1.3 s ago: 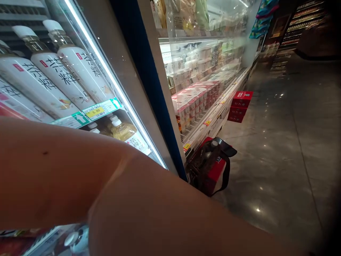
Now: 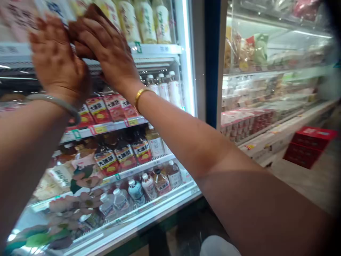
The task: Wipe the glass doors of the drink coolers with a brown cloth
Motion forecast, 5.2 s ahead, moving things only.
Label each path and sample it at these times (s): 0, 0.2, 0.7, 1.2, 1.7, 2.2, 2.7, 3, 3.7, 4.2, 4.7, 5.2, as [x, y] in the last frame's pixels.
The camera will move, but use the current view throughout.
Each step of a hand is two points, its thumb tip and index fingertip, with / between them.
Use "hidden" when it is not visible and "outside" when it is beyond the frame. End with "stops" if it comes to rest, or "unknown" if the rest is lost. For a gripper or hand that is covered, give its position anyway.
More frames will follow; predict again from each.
brown cloth: [88, 27] [81, 39] [91, 31] [106, 37] [119, 39] [114, 41] [128, 48] [132, 35] [150, 53] [154, 53] [154, 60] [168, 59]
left hand: [82, 65]/[64, 35] [87, 62]/[59, 29] [92, 65]/[67, 29] [88, 68]/[70, 31] [87, 68]/[69, 31] [86, 68]/[71, 32] [91, 67]/[81, 37] [121, 63]/[110, 34] [135, 67]/[124, 39] [135, 65]/[125, 37] [135, 66]/[124, 39] [159, 71]/[154, 49]
right hand: [94, 41]/[89, 42] [83, 44]/[75, 50] [99, 48]/[115, 69] [106, 52]/[105, 47] [118, 52]/[116, 47] [114, 56]/[110, 48] [128, 63]/[122, 52] [128, 60]/[120, 49] [151, 78]/[143, 61] [154, 76]/[146, 61] [156, 88]/[146, 62] [167, 83]/[157, 64]

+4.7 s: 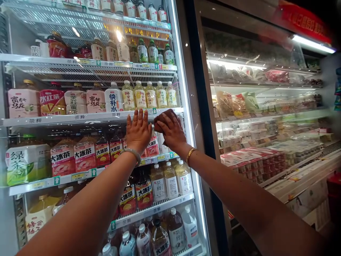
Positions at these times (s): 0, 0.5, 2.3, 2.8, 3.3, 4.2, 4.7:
brown cloth: [164, 119] [174, 118] hidden hidden [177, 132] [179, 132] [161, 139]
left hand: [151, 124]/[147, 110] [167, 126]/[165, 113] unknown
right hand: [164, 136]/[159, 121] [172, 133]/[166, 122] unknown

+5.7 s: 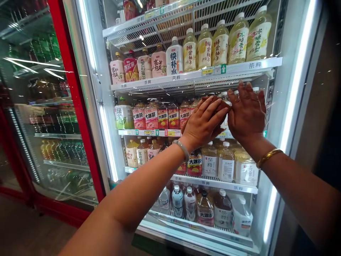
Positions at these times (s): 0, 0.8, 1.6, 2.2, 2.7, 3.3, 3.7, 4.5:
brown cloth: [216, 119] [215, 108] [206, 108] [202, 102] [205, 109] [207, 109] [209, 122] [195, 112]
left hand: [224, 125]/[226, 108] [220, 120]/[223, 110] [212, 116]/[216, 106] [206, 111]/[209, 101] [207, 116]/[212, 109] [208, 116]/[213, 108] [211, 133]/[220, 127] [199, 120]/[197, 109]
right hand: [228, 108]/[227, 92] [226, 111]/[223, 94] [225, 113]/[221, 95] [226, 113]/[220, 95] [227, 112]/[222, 95] [228, 112]/[222, 95] [228, 114]/[222, 95] [210, 111]/[207, 97]

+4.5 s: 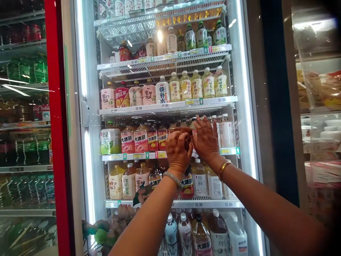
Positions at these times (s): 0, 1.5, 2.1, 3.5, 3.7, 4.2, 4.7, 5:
brown cloth: [184, 137] [182, 137] [180, 135] [182, 132] [180, 131] [173, 148] [167, 148] [160, 146]
left hand: [188, 143]/[185, 134] [185, 143]/[188, 139] [184, 140]/[184, 133] [182, 141]/[184, 132] [183, 140]/[183, 130] [160, 136]/[157, 123] [155, 141]/[152, 126] [155, 141]/[152, 127]
right hand: [196, 135]/[192, 123] [193, 140]/[188, 128] [193, 140]/[189, 128] [190, 139]/[189, 127] [186, 139]/[189, 124] [172, 151]/[169, 137] [164, 143]/[158, 137] [157, 139]/[153, 133]

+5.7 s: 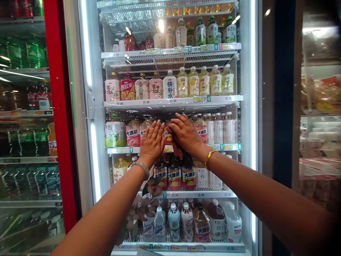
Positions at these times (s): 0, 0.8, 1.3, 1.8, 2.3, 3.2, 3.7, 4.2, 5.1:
brown cloth: [176, 139] [165, 147] [164, 145] [158, 144] [156, 144] [164, 155] [177, 167] [188, 174] [206, 179]
left hand: [164, 137]/[164, 124] [158, 139]/[158, 126] [157, 140]/[158, 126] [148, 142]/[145, 129] [154, 153]/[152, 140] [154, 175]/[151, 160] [170, 178]/[164, 164] [180, 184]/[177, 169] [193, 186]/[189, 170]
right hand: [172, 131]/[168, 126] [161, 148]/[156, 135] [164, 144]/[156, 137] [159, 142]/[151, 138] [155, 142]/[147, 138] [167, 161]/[156, 155] [175, 180]/[170, 169] [194, 188]/[188, 175] [211, 189]/[207, 180]

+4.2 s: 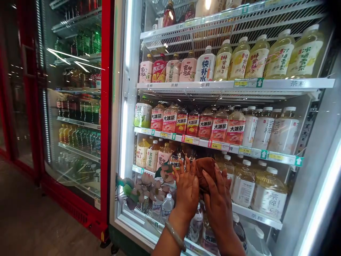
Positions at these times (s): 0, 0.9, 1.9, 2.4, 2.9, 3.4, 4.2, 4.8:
brown cloth: [206, 172] [229, 186] [245, 184] [248, 186] [252, 185] [264, 191] [279, 202] [279, 200]
left hand: [195, 180]/[194, 162] [209, 188]/[208, 168] [222, 189]/[220, 170] [230, 192]/[226, 172] [233, 192]/[228, 172] [245, 201]/[240, 178] [258, 207]/[253, 182] [258, 208]/[258, 184]
right hand: [210, 190]/[206, 173] [234, 200]/[231, 188] [251, 201]/[248, 184] [253, 202]/[246, 185] [259, 201]/[251, 185] [271, 208]/[262, 189] [289, 215]/[275, 203] [279, 217]/[276, 199]

